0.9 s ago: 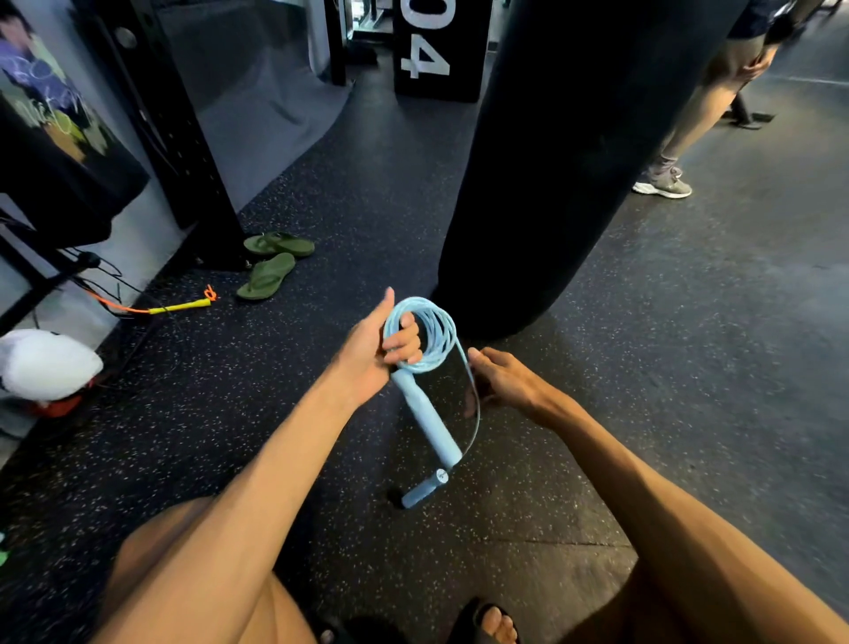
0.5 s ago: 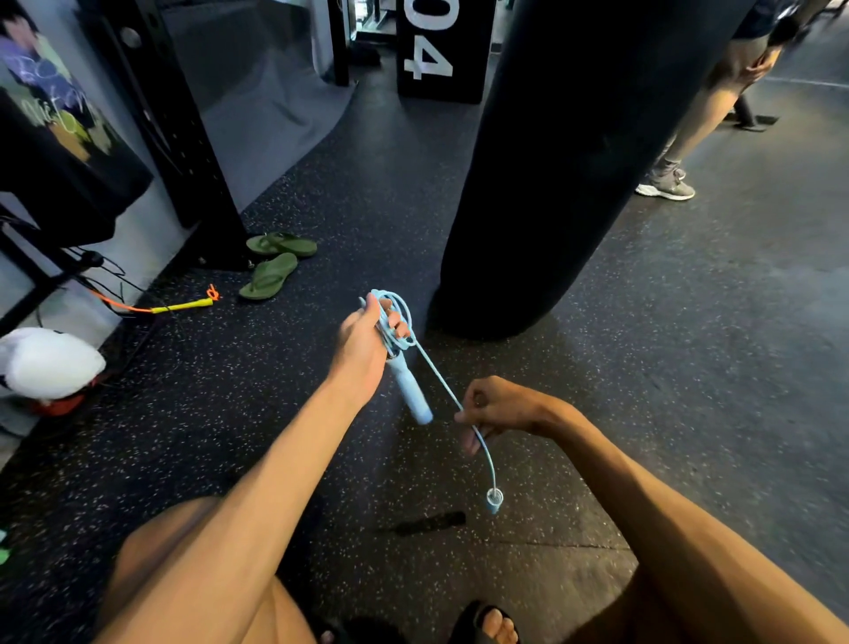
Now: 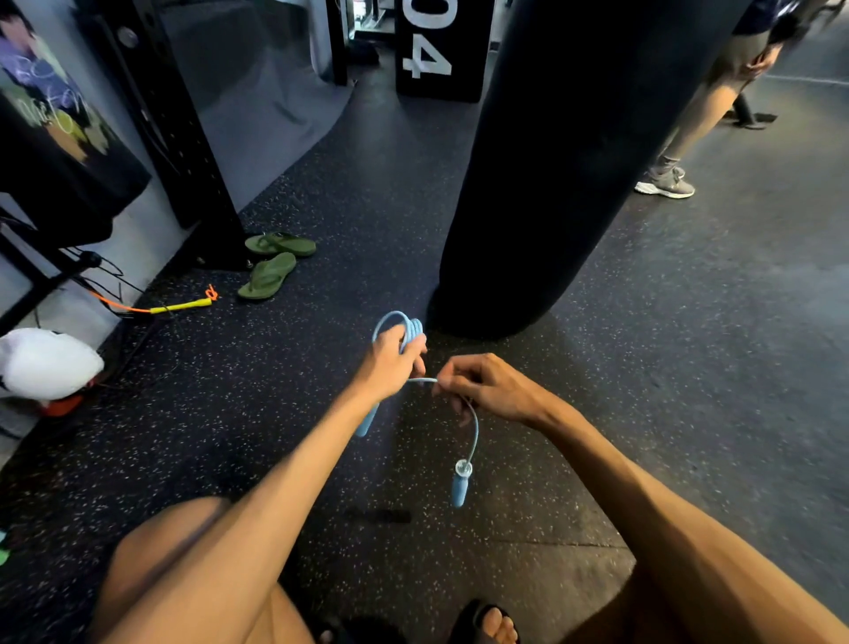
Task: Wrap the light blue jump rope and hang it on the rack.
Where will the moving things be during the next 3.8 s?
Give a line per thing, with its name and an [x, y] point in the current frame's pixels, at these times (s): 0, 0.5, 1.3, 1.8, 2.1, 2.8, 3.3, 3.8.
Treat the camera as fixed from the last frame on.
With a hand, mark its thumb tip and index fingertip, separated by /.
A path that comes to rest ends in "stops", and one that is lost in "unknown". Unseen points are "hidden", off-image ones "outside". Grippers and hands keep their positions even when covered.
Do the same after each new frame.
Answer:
light blue jump rope: [403, 341] [430, 406] [404, 350] [420, 354] [420, 354] [344, 355] [176, 413] outside
left hand: [420, 337]/[420, 354] [451, 353]/[441, 397] [374, 301]/[396, 317] [416, 319]/[425, 334] [394, 305]/[396, 349] [304, 318]/[322, 333] [117, 413]/[154, 404] outside
right hand: [440, 377]/[441, 392] [461, 339]/[467, 352] [432, 381]/[437, 375] [435, 344]/[418, 373] [429, 353]/[426, 363] [350, 338]/[353, 345] [184, 383]/[181, 388] outside

